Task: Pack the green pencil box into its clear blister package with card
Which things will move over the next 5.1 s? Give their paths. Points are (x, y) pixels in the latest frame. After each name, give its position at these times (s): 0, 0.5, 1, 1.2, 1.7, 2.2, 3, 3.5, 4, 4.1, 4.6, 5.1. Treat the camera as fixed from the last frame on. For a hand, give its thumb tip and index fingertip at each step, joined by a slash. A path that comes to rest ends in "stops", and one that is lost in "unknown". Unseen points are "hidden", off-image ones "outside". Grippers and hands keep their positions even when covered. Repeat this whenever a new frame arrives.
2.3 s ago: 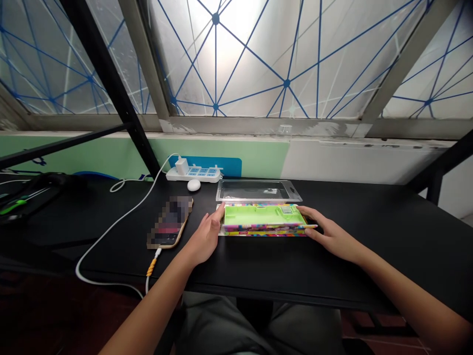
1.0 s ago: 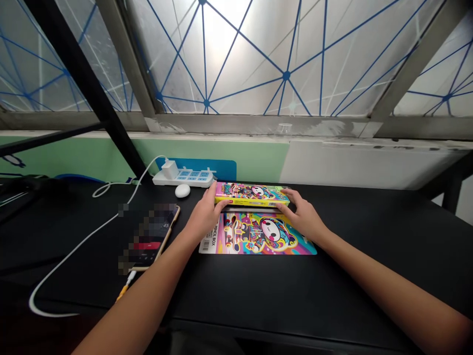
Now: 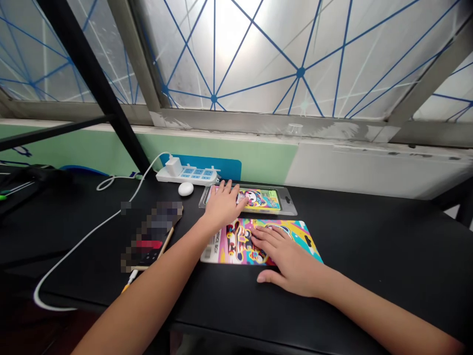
green cartoon pencil box: (246, 200) (245, 200) (243, 207) (240, 211) (242, 214) (242, 212) (259, 223) (268, 224) hidden hidden hidden hidden
colorful printed backing card: (260, 242) (265, 257) (310, 237) (320, 230) (329, 234) (338, 228) (323, 232) (325, 231) (278, 222) (278, 221) (285, 221) (280, 221)
clear plastic blister shell: (249, 200) (249, 200) (243, 207) (244, 214) (249, 220) (254, 221) (274, 234) (269, 234) hidden hidden hidden hidden
left hand: (248, 198)/(240, 185) (246, 198)/(242, 187) (249, 199)/(244, 201) (253, 208)/(246, 202) (265, 219)/(266, 203) (267, 220)/(268, 206) (275, 212)/(277, 200) (219, 175)/(238, 181) (221, 179)/(235, 179) (228, 187)/(232, 181) (236, 201)/(240, 188) (241, 194)/(234, 184)
right hand: (258, 278)/(249, 243) (267, 234)/(271, 230) (304, 213)/(312, 219) (310, 212)/(316, 219) (300, 212)/(305, 221) (309, 208)/(315, 216) (296, 209)/(303, 217) (304, 217)/(302, 208) (240, 212)/(244, 192) (237, 211)/(242, 190) (293, 208)/(292, 209) (290, 210)/(291, 209)

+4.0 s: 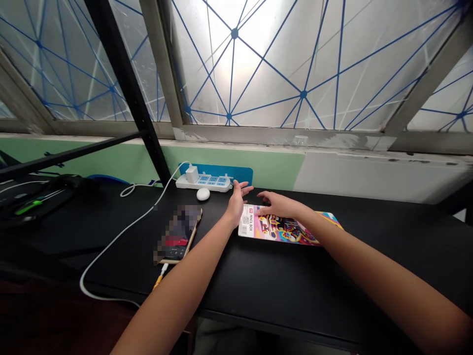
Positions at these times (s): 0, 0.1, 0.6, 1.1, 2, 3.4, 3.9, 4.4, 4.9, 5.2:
colorful printed backing card: (290, 225) (289, 224) (296, 223) (293, 223) (290, 212) (287, 219) (285, 203) (278, 209) (281, 210) (294, 213)
clear plastic blister shell: hidden hidden hidden hidden (281, 205) (288, 213) (288, 210) hidden hidden hidden
left hand: (238, 183)/(249, 183) (244, 191)/(246, 185) (251, 203)/(254, 192) (256, 196)/(247, 188) (241, 177)/(251, 195) (273, 227)/(276, 198) (276, 205)/(270, 190) (281, 222)/(282, 221) (239, 196)/(240, 192) (246, 199)/(248, 195)
right hand: (256, 213)/(257, 196) (252, 212)/(255, 194) (304, 209)/(303, 211) (302, 211)/(302, 211) (300, 213)/(308, 216) (301, 221)/(302, 201) (300, 219)/(301, 201) (289, 227)/(285, 214) (288, 235)/(281, 212) (278, 233)/(274, 208)

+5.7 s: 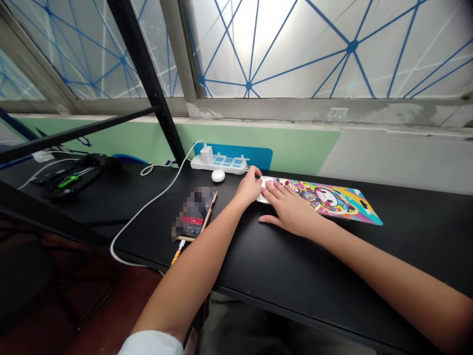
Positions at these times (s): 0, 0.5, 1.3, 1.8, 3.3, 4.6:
green cartoon pencil box: hidden (291, 196) (284, 190) (284, 190) (287, 193) (305, 240)
colorful printed backing card: (318, 199) (367, 211) (394, 202) (363, 244) (318, 233) (318, 233)
left hand: (259, 180)/(262, 176) (251, 178)/(255, 174) (284, 190)/(281, 179) (277, 187)/(277, 178) (288, 192)/(283, 179) (265, 249)/(259, 210)
right hand: (259, 219)/(260, 190) (311, 221)/(304, 195) (353, 203)/(331, 195) (297, 259)/(277, 237) (300, 203)/(308, 186) (335, 273)/(331, 240)

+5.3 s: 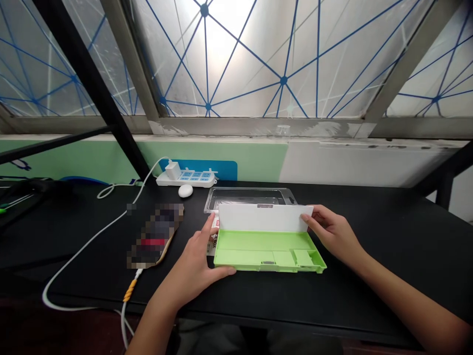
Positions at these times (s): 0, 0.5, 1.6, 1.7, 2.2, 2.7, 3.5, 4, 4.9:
green cartoon pencil box: (268, 247) (264, 242) (259, 238) (260, 237) (257, 236) (257, 234) (251, 187) (251, 198) (241, 203)
left hand: (230, 265)/(213, 215) (223, 246)/(221, 229) (230, 257)/(217, 216) (231, 256)/(224, 221) (214, 247)/(215, 223) (210, 243)/(212, 220) (229, 203)/(222, 180) (228, 210)/(223, 197) (247, 194)/(240, 186)
right hand: (305, 216)/(301, 215) (297, 255)/(290, 230) (253, 222)/(252, 222) (255, 219)/(254, 219) (292, 308)/(279, 267) (307, 239)/(302, 225) (285, 202)/(284, 184) (279, 204)/(279, 187) (264, 241)/(259, 232)

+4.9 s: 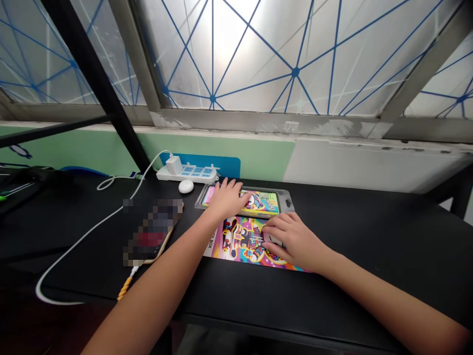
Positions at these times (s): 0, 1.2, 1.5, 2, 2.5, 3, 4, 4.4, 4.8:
green cartoon pencil box: (244, 202) (246, 209) (249, 213) (251, 214) (247, 211) (264, 218) hidden hidden hidden
colorful printed backing card: (259, 243) (321, 230) (329, 227) (349, 227) (354, 225) (328, 227) (275, 224) (282, 224) (285, 223)
clear plastic blister shell: (245, 202) (244, 207) (252, 211) (260, 212) (261, 210) (283, 215) hidden hidden hidden
left hand: (251, 193)/(243, 185) (259, 205)/(257, 193) (262, 211)/(262, 196) (263, 211)/(261, 196) (258, 208)/(257, 194) (279, 202)/(278, 195) (222, 169)/(239, 180) (235, 204)/(243, 181) (238, 203)/(245, 180)
right hand: (266, 244)/(261, 234) (301, 205)/(304, 211) (306, 206)/(316, 217) (313, 205)/(325, 215) (315, 200)/(327, 210) (299, 203)/(310, 215) (246, 211)/(248, 198) (281, 204)/(284, 206) (282, 202)/(288, 210)

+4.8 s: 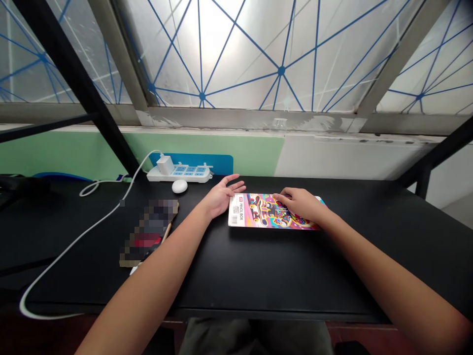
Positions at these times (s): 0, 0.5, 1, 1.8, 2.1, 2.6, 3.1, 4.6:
green cartoon pencil box: hidden hidden (259, 182) (251, 203) (251, 203) (247, 195) hidden hidden
colorful printed backing card: (279, 212) (280, 209) (276, 196) (255, 212) (255, 213) (251, 193) (261, 197) (272, 200)
clear plastic blister shell: hidden hidden (263, 181) (253, 204) (253, 204) (249, 195) hidden hidden
left hand: (234, 198)/(238, 176) (238, 188)/(238, 180) (227, 166)/(230, 180) (249, 197)/(245, 193) (246, 193)/(242, 192) (246, 197)/(235, 178) (263, 208)/(261, 202) (225, 185)/(228, 182)
right hand: (275, 194)/(281, 202) (272, 195)/(281, 196) (274, 193)/(282, 190) (266, 215)/(266, 198) (271, 218)/(269, 191) (266, 208)/(269, 182) (267, 207)/(258, 204) (229, 219)/(229, 192)

